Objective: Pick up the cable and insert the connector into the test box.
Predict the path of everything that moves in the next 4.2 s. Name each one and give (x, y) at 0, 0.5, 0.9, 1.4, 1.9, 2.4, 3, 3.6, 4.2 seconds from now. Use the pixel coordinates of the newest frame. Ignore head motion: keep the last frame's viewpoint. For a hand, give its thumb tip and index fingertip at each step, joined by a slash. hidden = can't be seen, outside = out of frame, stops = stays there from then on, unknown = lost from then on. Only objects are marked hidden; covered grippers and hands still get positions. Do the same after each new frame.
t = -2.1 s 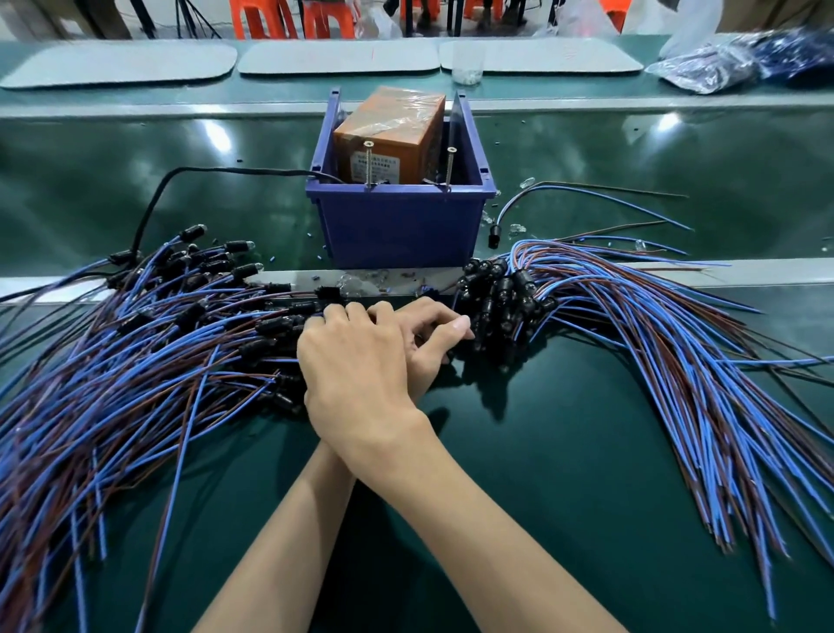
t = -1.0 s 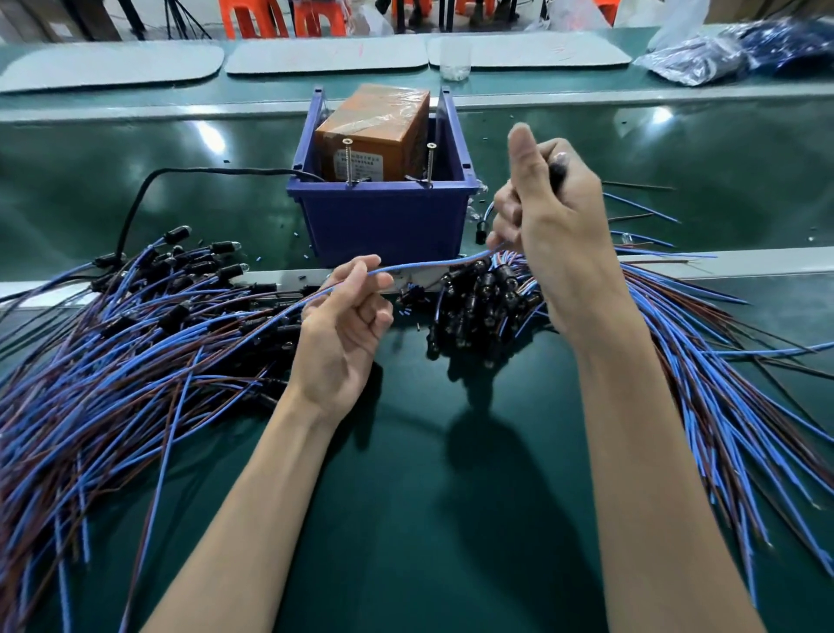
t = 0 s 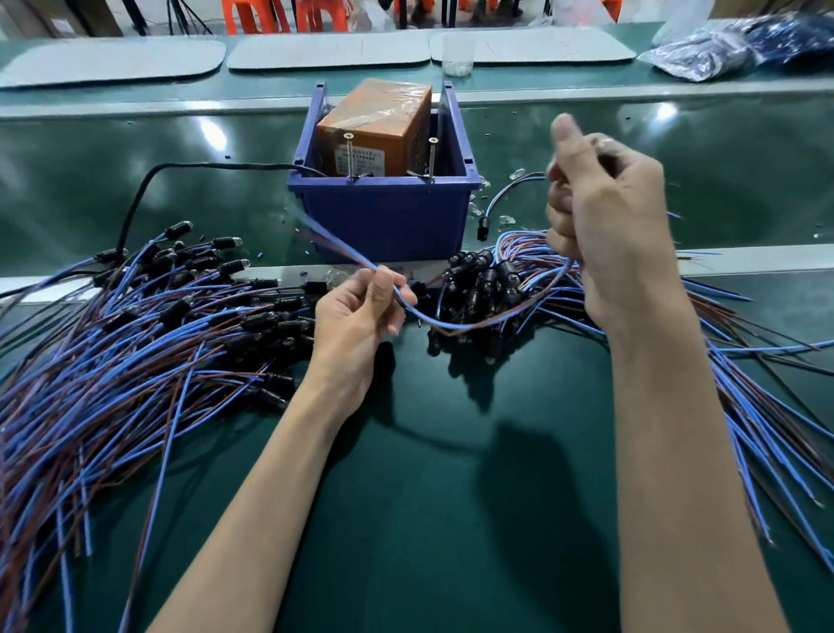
blue and brown cable with black bulb socket: (463, 326) (452, 384) (454, 356) (457, 357) (456, 372) (455, 375) (455, 376) (490, 421) (512, 331)
left hand: (387, 270)/(415, 286) (430, 289)/(444, 300) (408, 279)/(429, 289) (377, 272)/(391, 262) (395, 276)/(414, 274) (409, 279)/(433, 270) (409, 282)/(433, 274) (374, 255)/(425, 287) (416, 287)/(444, 330)
right hand: (552, 121)/(560, 178) (396, 258)/(405, 271) (393, 252)/(423, 258) (455, 212)/(438, 236) (431, 231)/(419, 260) (423, 237)/(418, 262) (415, 239)/(416, 260) (396, 279)/(432, 329) (617, 171)/(614, 205)

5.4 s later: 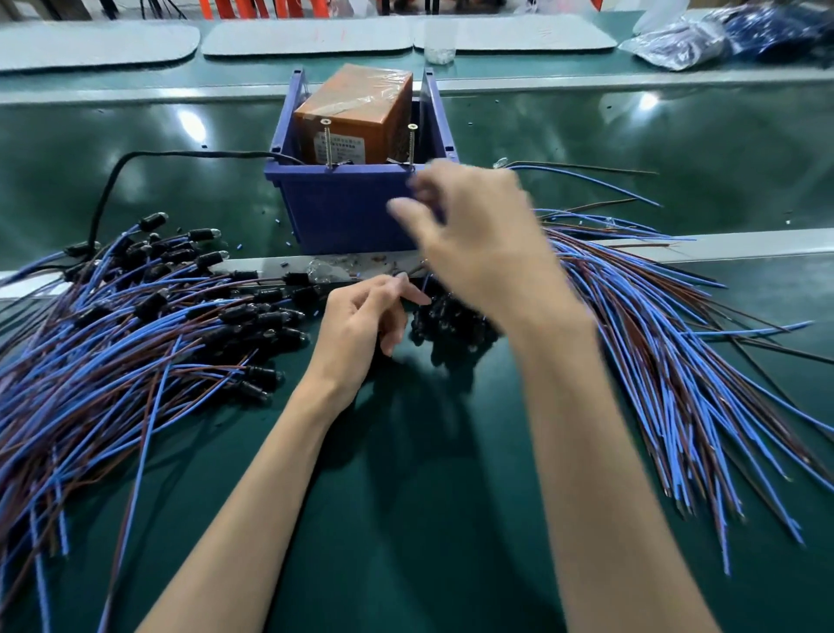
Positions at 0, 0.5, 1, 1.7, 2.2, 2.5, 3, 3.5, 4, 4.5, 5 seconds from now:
blue and brown cable with black bulb socket: hidden hidden (258, 295) (377, 271) (351, 254) (358, 282) (363, 307) (431, 316) (426, 335) stops
right hand: (381, 198)/(406, 192) (265, 366)/(254, 362) (311, 191)/(313, 192) (370, 169)/(366, 200) (391, 164)/(376, 182) (398, 139)/(384, 132) (340, 296)/(350, 297) (402, 214)/(403, 224) (394, 204)/(390, 220) (412, 193)/(407, 216) (444, 215)/(430, 243)

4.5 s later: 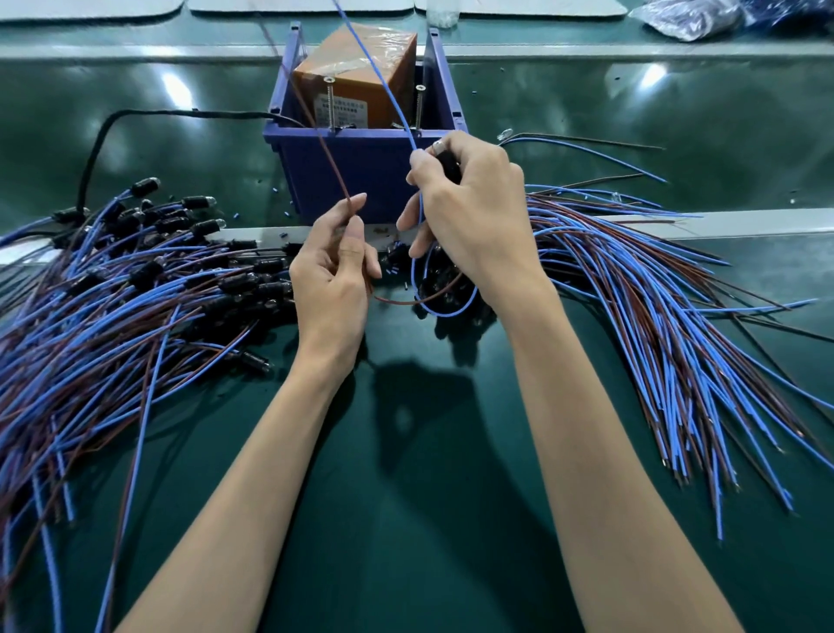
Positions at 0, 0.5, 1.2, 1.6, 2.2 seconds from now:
blue and brown cable with black bulb socket: (430, 311) (431, 312) (428, 337) stops
left hand: (351, 216)/(364, 192) (346, 218)/(358, 211) (377, 232)/(390, 230) (385, 239)/(397, 239) (390, 243)/(402, 239)
right hand: (420, 160)/(415, 184) (451, 184)/(437, 213) (422, 206)/(413, 238) (414, 206)/(406, 238) (405, 211)/(406, 252)

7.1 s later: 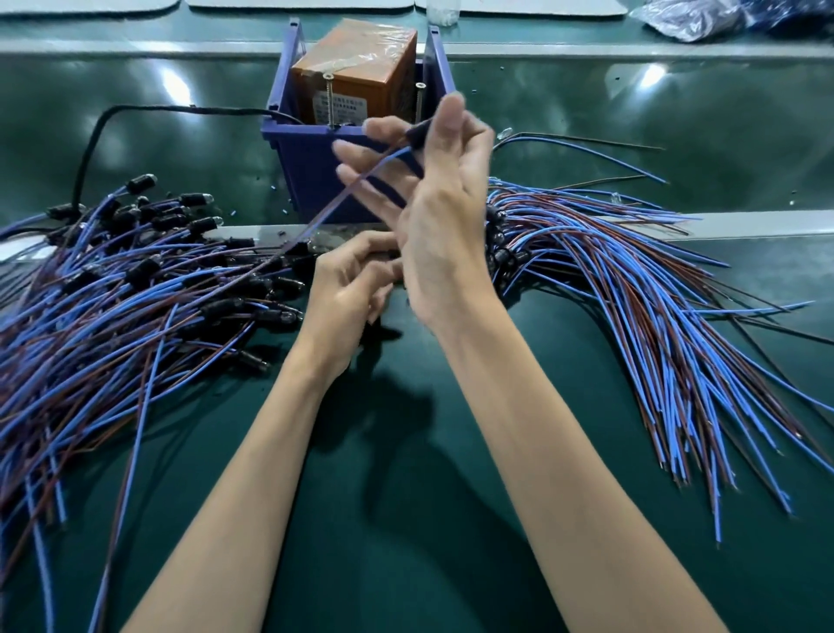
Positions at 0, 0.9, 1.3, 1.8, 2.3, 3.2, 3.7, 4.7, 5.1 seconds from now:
blue and brown cable with black bulb socket: (280, 252) (426, 264) (413, 326) (414, 325) (420, 314) (425, 326) (436, 327) (443, 324) (443, 325)
left hand: (400, 261)/(412, 257) (334, 210)/(353, 208) (391, 228)/(418, 229) (400, 233)/(415, 244) (379, 226)/(400, 211) (376, 225)/(387, 221) (385, 229)/(400, 223) stops
right hand: (441, 103)/(421, 125) (508, 117)/(503, 91) (400, 180)/(404, 180) (384, 206)/(396, 216) (412, 182)/(419, 191) (433, 175)/(422, 187) (422, 181)/(406, 188) (408, 183)/(388, 189) (400, 191)/(377, 193)

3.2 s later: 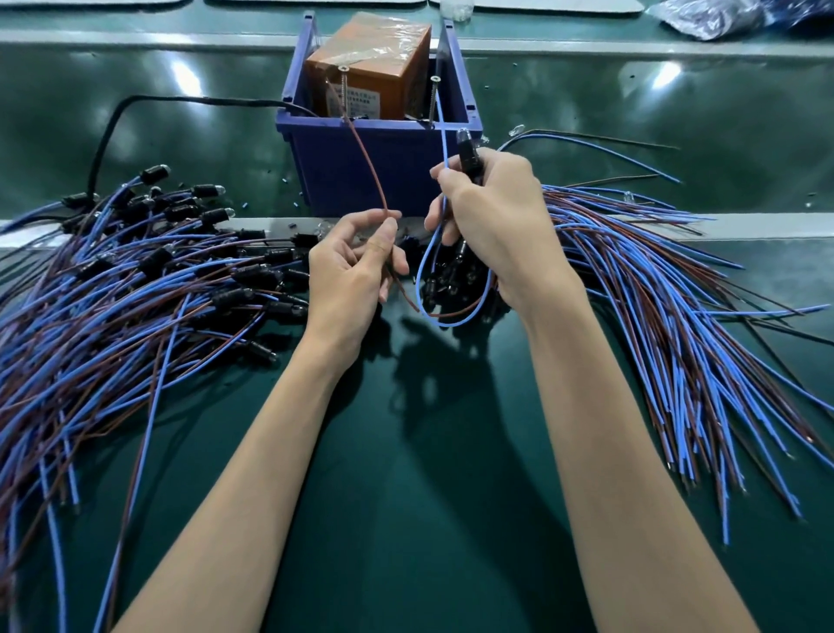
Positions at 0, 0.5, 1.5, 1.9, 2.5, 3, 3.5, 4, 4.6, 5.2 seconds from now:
blue and brown cable with black bulb socket: (434, 321) (445, 323) (452, 320) (452, 321) (451, 368) (486, 306) (539, 256) (586, 238) (568, 232) hidden
left hand: (388, 219)/(398, 216) (396, 223)/(411, 217) (401, 221)/(419, 211) (400, 224)/(417, 216) (367, 204)/(405, 234) (396, 235)/(374, 283) (370, 225)/(398, 276) (366, 222)/(389, 271) (372, 225)/(392, 272) (373, 222)/(392, 272)
right hand: (446, 170)/(435, 182) (435, 176)/(419, 182) (420, 178)/(401, 183) (412, 185)/(390, 188) (383, 206)/(407, 246) (556, 132)/(558, 172) (659, 107)/(645, 104) (630, 123)/(606, 84) (533, 208)/(474, 199) (550, 181)/(496, 172)

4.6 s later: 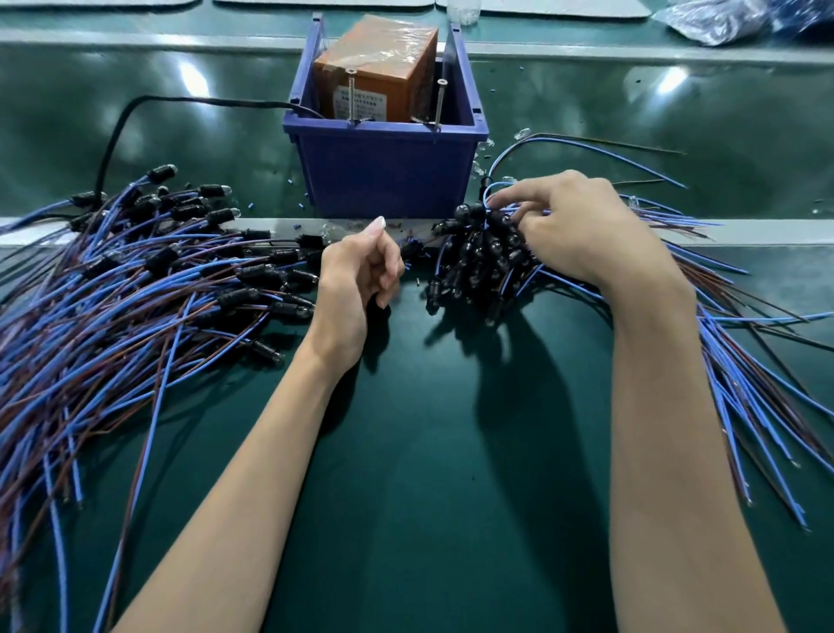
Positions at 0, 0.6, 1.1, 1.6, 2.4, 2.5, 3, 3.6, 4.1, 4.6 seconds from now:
blue and brown cable with black bulb socket: hidden hidden hidden (272, 270) (378, 241) (382, 236) (393, 218) (422, 301) (416, 275) (417, 289)
right hand: (538, 211)/(479, 201) (556, 184)/(501, 174) (243, 305)/(220, 264) (417, 101)/(423, 101) (538, 46)/(518, 107) (537, 43)/(516, 104) (540, 49)/(511, 119) (404, 201)/(403, 211) (451, 162)/(446, 176) (450, 176)/(437, 189)

